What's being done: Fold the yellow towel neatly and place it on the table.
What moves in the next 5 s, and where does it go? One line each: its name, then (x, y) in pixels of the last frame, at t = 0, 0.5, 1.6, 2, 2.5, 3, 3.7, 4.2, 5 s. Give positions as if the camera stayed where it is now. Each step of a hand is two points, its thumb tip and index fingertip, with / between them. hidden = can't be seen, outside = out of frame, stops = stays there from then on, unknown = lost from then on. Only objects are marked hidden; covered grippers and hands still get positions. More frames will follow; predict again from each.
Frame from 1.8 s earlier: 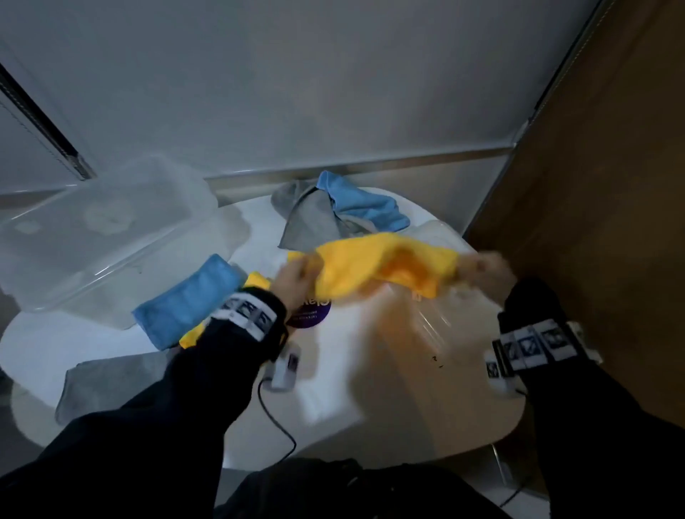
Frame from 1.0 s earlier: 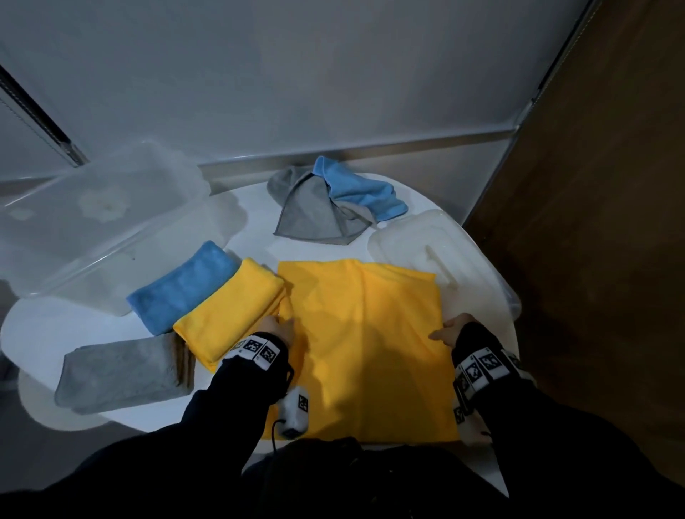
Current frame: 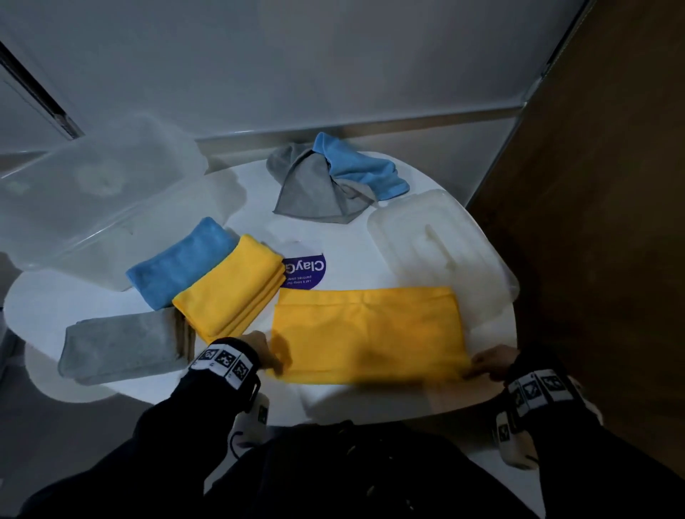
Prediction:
yellow towel: (369, 335) (372, 339) (376, 334) (342, 336) (317, 331) (310, 318) (318, 312) (331, 313) (317, 268)
left hand: (285, 372)/(264, 364) (284, 306)/(276, 311) (312, 300)/(293, 292) (333, 316)/(325, 309) (275, 331)/(269, 303) (339, 392)/(329, 324) (305, 350)/(315, 327) (295, 306)/(287, 313) (288, 261)/(273, 254)
right hand: (460, 374)/(471, 373) (448, 314)/(456, 318) (420, 324)/(428, 309) (363, 284)/(362, 298) (356, 337)/(368, 340) (340, 344)/(353, 346) (359, 335)/(354, 334) (362, 303)/(367, 305) (351, 242)/(363, 251)

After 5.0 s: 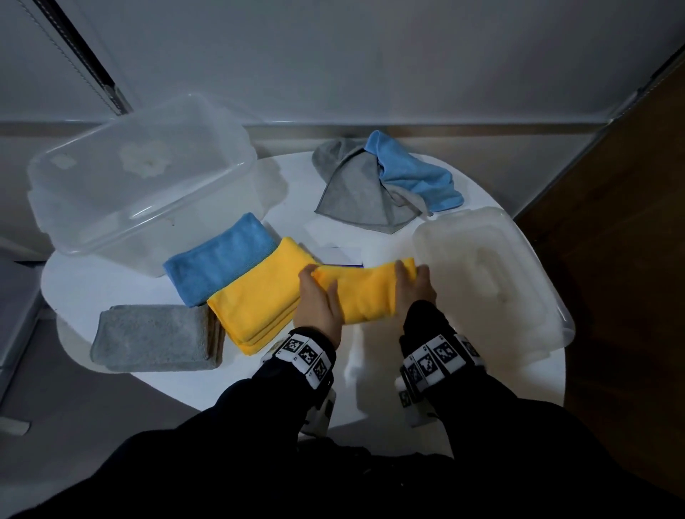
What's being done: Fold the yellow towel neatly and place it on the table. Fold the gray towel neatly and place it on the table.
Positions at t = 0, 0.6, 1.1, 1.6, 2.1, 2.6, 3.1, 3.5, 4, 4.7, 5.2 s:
yellow towel: (364, 291) (257, 283) (267, 274) (262, 277) stops
gray towel: (359, 193) (359, 193) (359, 193) (353, 185) (350, 186) (400, 217) (447, 174) (441, 254) (414, 351) (422, 330) (415, 331)
left hand: (332, 278)/(317, 266) (226, 311)/(227, 289) (246, 287)/(248, 263) (305, 284)/(297, 248) (311, 291)/(294, 248) (353, 151)/(356, 130) (336, 72)/(320, 76) (364, 291)/(362, 277) (325, 389)/(327, 375) (337, 295)/(344, 268) (373, 362)/(378, 312)
right hand: (399, 262)/(409, 271) (281, 248)/(290, 249) (284, 261)/(286, 257) (376, 238)/(366, 203) (397, 184)/(394, 183) (405, 140)/(416, 104) (631, 154)/(632, 145) (547, 297)/(544, 295) (513, 427)/(504, 431) (506, 311)/(506, 313) (488, 338)/(508, 344)

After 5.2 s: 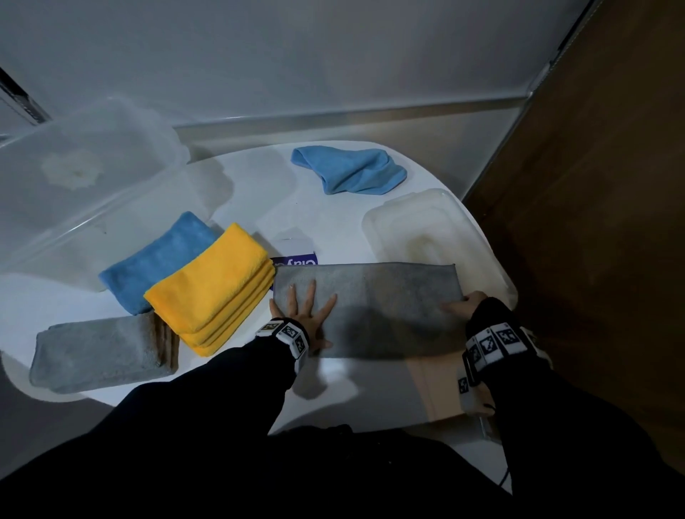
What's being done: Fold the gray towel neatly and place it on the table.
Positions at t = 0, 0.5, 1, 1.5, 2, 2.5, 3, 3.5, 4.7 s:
gray towel: (372, 310) (333, 319) (316, 314) (312, 301) (309, 292) (326, 312) (333, 305) (326, 305) (3, 356)
left hand: (333, 345)/(333, 296) (319, 269)/(332, 297) (282, 307)/(275, 298) (339, 342)/(322, 304) (316, 317)/(308, 299) (295, 339)/(312, 322) (292, 302)/(288, 313) (287, 301)/(275, 312) (40, 335)/(31, 350)
right hand: (438, 306)/(459, 310) (352, 261)/(351, 270) (364, 325)/(373, 312) (340, 334)/(353, 337) (355, 318)/(349, 252) (375, 330)/(363, 329) (372, 305)/(370, 307) (365, 291)/(379, 294) (136, 341)/(138, 322)

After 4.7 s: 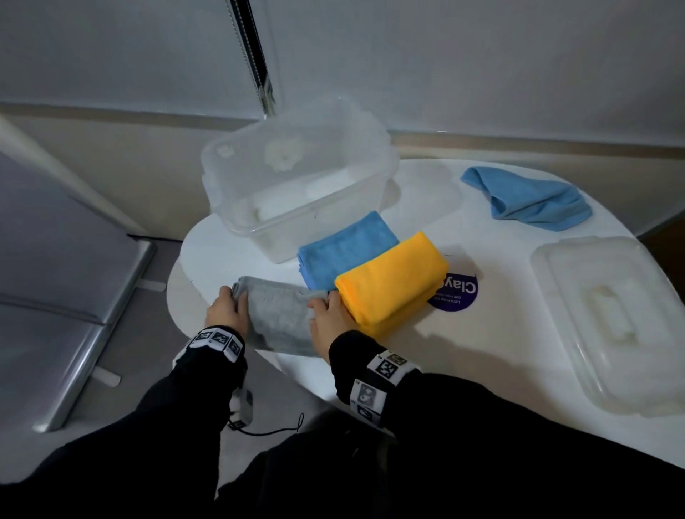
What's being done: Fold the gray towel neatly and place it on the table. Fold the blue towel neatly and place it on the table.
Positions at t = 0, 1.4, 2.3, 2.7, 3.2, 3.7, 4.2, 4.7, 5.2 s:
blue towel: (529, 199) (534, 197) (559, 232) (580, 275) (652, 238) (655, 277) (564, 340) (562, 366) (548, 369)
left hand: (244, 292)/(233, 302) (531, 208)/(525, 201) (624, 183)/(655, 157) outside (546, 156)/(534, 165) (574, 145)/(564, 149) (494, 243)/(490, 243) (459, 375)/(472, 370) (459, 319)/(437, 315)
right hand: (314, 318)/(314, 301) (566, 334)/(567, 299) (646, 249)/(652, 222) (674, 255)/(675, 256) outside outside outside outside (683, 382)/outside

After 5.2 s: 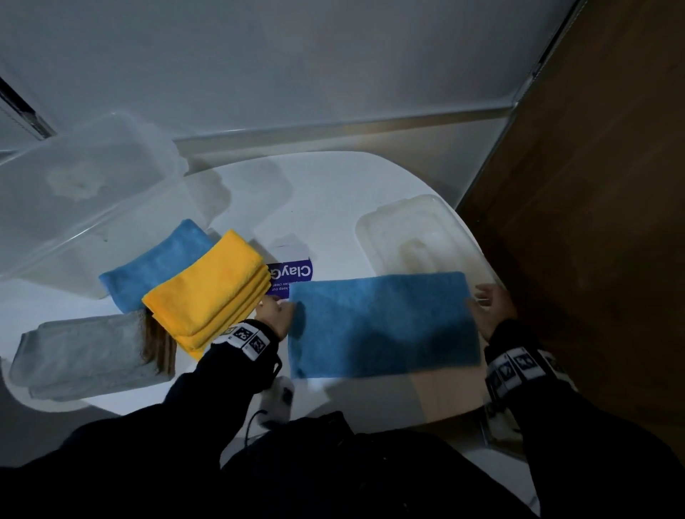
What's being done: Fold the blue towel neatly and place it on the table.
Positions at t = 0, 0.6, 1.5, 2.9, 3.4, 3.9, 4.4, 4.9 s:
blue towel: (383, 324) (381, 326) (327, 331) (329, 335) (321, 324) (336, 281) (339, 312) (338, 312)
left hand: (293, 303)/(279, 305) (300, 358)/(290, 341) (292, 341)/(286, 330) (311, 312)/(308, 320) (295, 294)/(293, 302) (302, 294)/(293, 292) (297, 315)/(289, 323) (307, 308)/(293, 315)
right hand: (466, 302)/(479, 292) (447, 331)/(465, 337) (365, 309)/(375, 301) (350, 321)/(357, 288) (355, 314)/(359, 297) (374, 292)/(373, 282) (374, 309)/(378, 308) (375, 303)/(387, 304)

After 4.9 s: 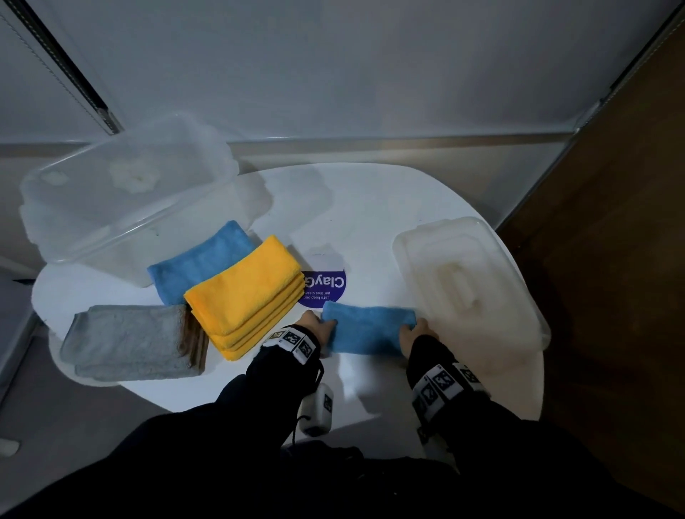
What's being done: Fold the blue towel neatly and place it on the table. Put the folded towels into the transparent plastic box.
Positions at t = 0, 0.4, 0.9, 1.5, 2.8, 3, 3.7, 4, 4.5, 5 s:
blue towel: (368, 329) (344, 239) (202, 247) (209, 251) (220, 254) (215, 247) (183, 199) (161, 154) (183, 110) (297, 74)
stack of folded blue towels: (199, 261) (199, 261) (199, 261) (199, 261) (210, 255) (205, 250) (175, 216) (152, 176) (170, 131) (291, 95)
transparent plastic box: (133, 198) (133, 198) (133, 198) (133, 198) (145, 169) (191, 151) (290, 162) (275, 149) stops
left hand: (338, 321)/(323, 325) (296, 246)/(293, 222) (167, 269)/(168, 261) (181, 272)/(169, 260) (204, 269)/(199, 286) (202, 261)/(195, 274) (155, 208)/(168, 219) (144, 168)/(176, 178) (170, 142)/(172, 142) (219, 84)/(226, 121)
right hand: (407, 324)/(419, 326) (391, 231)/(397, 227) (239, 229)/(236, 226) (238, 238)/(247, 236) (258, 167)/(269, 171) (295, 177)/(305, 178) (387, 193)/(431, 188) (226, 217)/(217, 244) (205, 105)/(201, 131) (298, 67)/(307, 86)

